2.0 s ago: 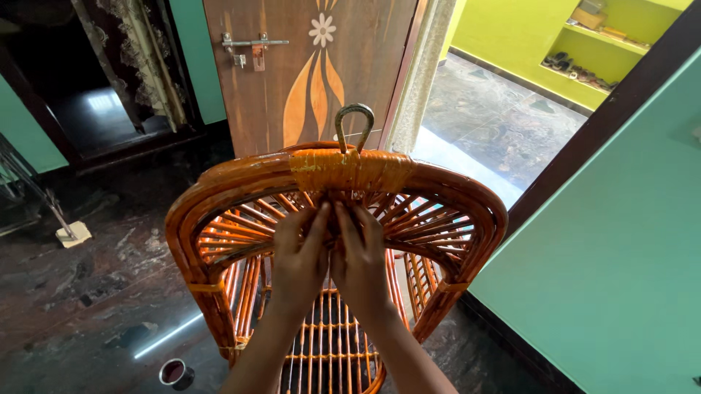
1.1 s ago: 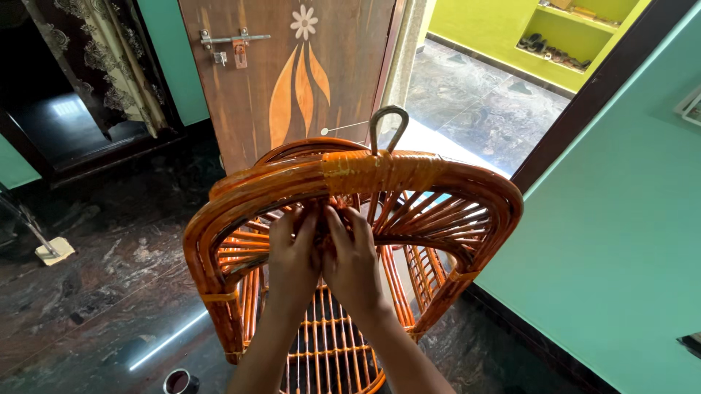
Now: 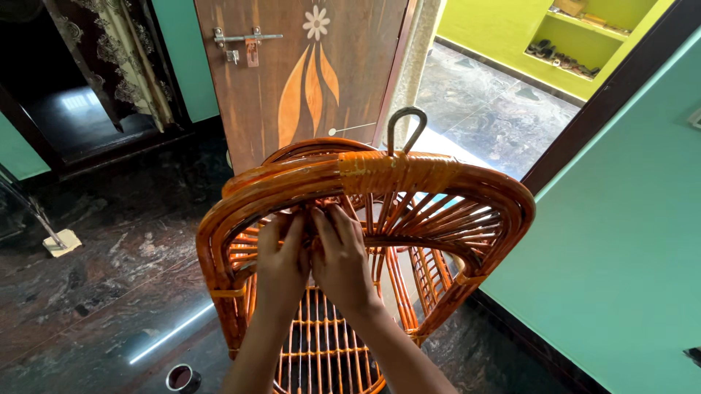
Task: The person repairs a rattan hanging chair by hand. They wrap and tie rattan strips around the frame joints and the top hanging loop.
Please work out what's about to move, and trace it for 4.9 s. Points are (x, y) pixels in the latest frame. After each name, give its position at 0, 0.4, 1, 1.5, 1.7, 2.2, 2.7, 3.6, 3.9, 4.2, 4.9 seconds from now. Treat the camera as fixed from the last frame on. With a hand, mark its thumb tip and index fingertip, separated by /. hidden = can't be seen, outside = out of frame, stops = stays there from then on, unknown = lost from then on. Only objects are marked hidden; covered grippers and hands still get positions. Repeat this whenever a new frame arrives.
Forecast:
small orange-stained rag: (310, 224) (330, 236) (303, 226) (322, 254) (297, 251) (305, 244) (262, 237) (260, 255) (261, 263) (249, 260) (253, 253)
left hand: (303, 237)/(301, 208) (322, 250)/(322, 223) (297, 251)/(294, 222) (316, 266)/(314, 243) (292, 269)/(286, 239) (302, 257)/(298, 237) (256, 249)/(250, 227) (263, 274)/(251, 249) (258, 278)/(251, 257) (244, 271)/(239, 252) (246, 270)/(237, 248)
right hand: (318, 240)/(316, 207) (336, 254)/(339, 223) (315, 254)/(313, 219) (328, 269)/(328, 238) (312, 275)/(306, 241) (312, 266)/(313, 234) (274, 261)/(271, 227) (271, 280)/(271, 243) (270, 281)/(269, 253) (262, 277)/(260, 245) (261, 277)/(254, 241)

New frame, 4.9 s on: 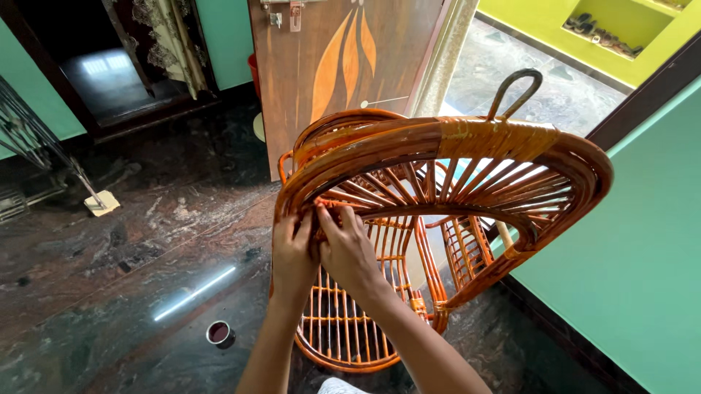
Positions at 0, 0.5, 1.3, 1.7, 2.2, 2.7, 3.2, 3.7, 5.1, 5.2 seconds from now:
small orange-stained rag: (321, 216) (313, 219) (301, 242) (309, 235) (307, 230) (305, 239) (294, 237) (295, 238) (413, 173) (418, 178)
left hand: (314, 231)/(307, 210) (310, 238)/(304, 217) (306, 255)/(298, 234) (308, 251)/(301, 226) (315, 249)/(303, 225) (312, 257)/(305, 231) (300, 246)/(286, 221) (291, 248)/(283, 226) (406, 195)/(408, 166) (411, 200)/(414, 172)
right hand: (327, 239)/(322, 204) (324, 231)/(310, 203) (316, 262)/(304, 237) (317, 251)/(314, 222) (318, 243)/(312, 216) (319, 251)/(306, 224) (307, 244)/(304, 222) (304, 245)/(301, 222) (417, 193)/(419, 166) (417, 200)/(423, 175)

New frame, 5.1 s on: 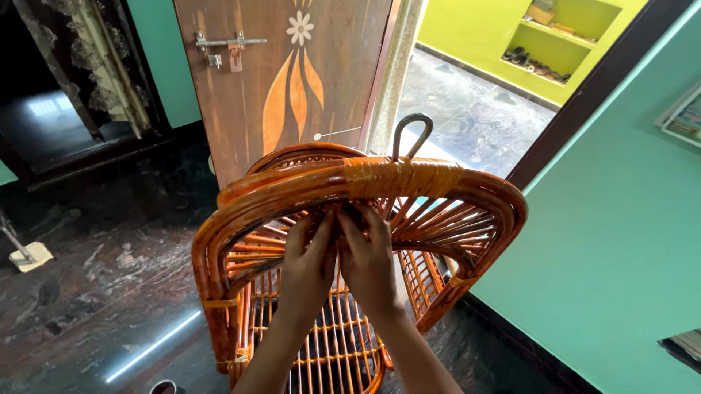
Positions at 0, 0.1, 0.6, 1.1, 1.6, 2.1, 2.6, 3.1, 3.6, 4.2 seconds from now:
small orange-stained rag: (336, 220) (342, 225) (391, 219) (387, 254) (417, 225) (461, 217) (454, 228) (428, 259) (470, 241) (497, 250)
left hand: (332, 244)/(329, 214) (338, 248)/(336, 220) (377, 253)/(380, 225) (379, 280)/(381, 251) (407, 261)/(412, 226) (445, 242)/(449, 209) (436, 247)/(445, 218) (415, 275)/(419, 250) (451, 259)/(463, 234) (481, 263)/(493, 242)
right hand: (345, 240)/(341, 213) (346, 247)/(347, 221) (396, 246)/(402, 218) (395, 273)/(392, 246) (420, 249)/(425, 223) (461, 235)/(475, 210) (458, 246)/(466, 218) (434, 276)/(441, 247) (467, 259)/(482, 235) (490, 264)/(501, 242)

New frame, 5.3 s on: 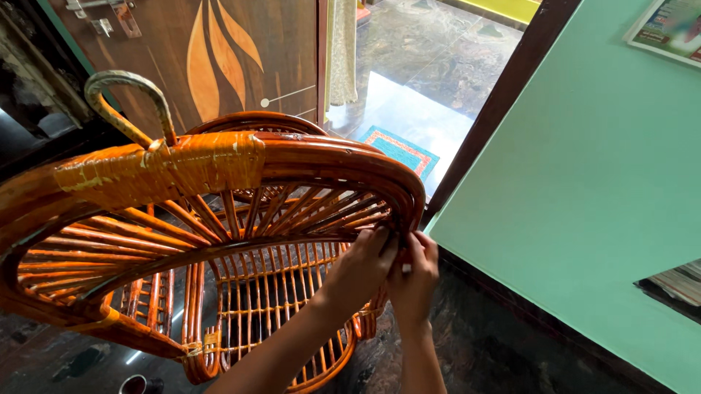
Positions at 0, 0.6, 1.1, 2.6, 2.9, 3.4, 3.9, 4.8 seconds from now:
small orange-stained rag: (401, 246) (354, 249) (282, 256) (25, 302) (8, 323) outside (21, 334) (51, 335)
left hand: (384, 262)/(391, 237) (337, 270)/(348, 240) (272, 284)/(270, 256) (13, 328)/(0, 296) (3, 345)/outside outside (19, 348)/outside (34, 355)/(31, 329)
right hand: (402, 254)/(407, 234) (353, 265)/(359, 240) (289, 285)/(288, 249) (56, 328)/(33, 303) (37, 343)/(14, 317) (8, 322)/outside (49, 349)/(35, 319) (77, 347)/(68, 331)

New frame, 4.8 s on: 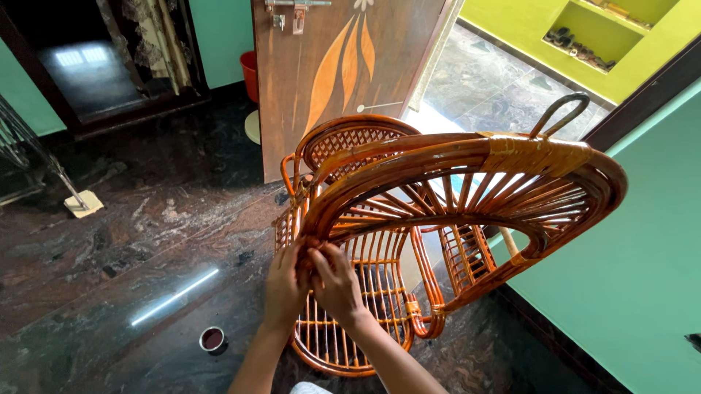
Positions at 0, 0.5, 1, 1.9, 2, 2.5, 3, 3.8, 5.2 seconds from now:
small orange-stained rag: (307, 253) (314, 252) (331, 250) (430, 231) (446, 229) (490, 231) (510, 239) (557, 230) (608, 166)
left hand: (302, 264)/(301, 244) (311, 259)/(311, 242) (333, 260)/(327, 247) (423, 244)/(430, 227) (438, 242)/(448, 227) (477, 243)/(486, 228) (493, 250)/(505, 234) (536, 243)/(547, 232) (581, 183)/(618, 153)
right hand: (315, 267)/(313, 253) (327, 265)/(321, 249) (344, 256)/(337, 242) (437, 237)/(440, 226) (452, 238)/(456, 226) (494, 239)/(499, 229) (515, 244)/(523, 234) (561, 241)/(579, 224) (587, 188)/(619, 163)

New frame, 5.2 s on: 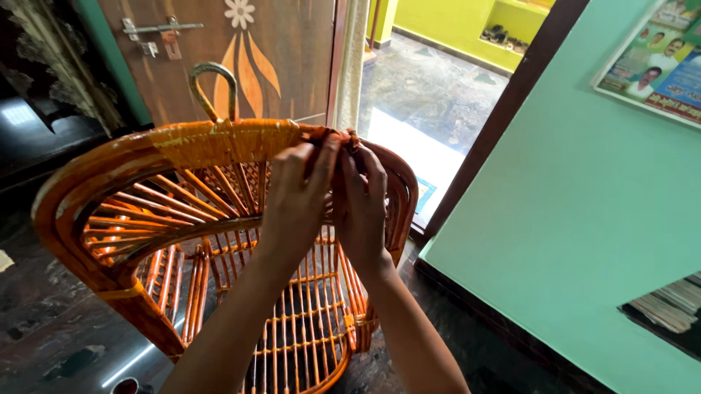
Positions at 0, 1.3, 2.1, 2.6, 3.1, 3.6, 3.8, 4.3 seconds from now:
small orange-stained rag: (340, 153) (103, 213) (78, 251) (116, 285) (80, 272) (91, 263) (96, 273) (115, 302)
left hand: (321, 176)/(331, 137) (90, 230)/(79, 199) (58, 272)/(51, 244) (94, 304)/(96, 280) (64, 279)/(56, 256) (72, 261)/(69, 248) (79, 270)/(76, 259) (111, 308)/(109, 298)
right hand: (337, 180)/(346, 148) (138, 243)/(106, 209) (107, 267)/(95, 250) (141, 299)/(130, 284) (111, 283)/(98, 261) (118, 271)/(111, 256) (120, 275)/(114, 263) (129, 312)/(119, 299)

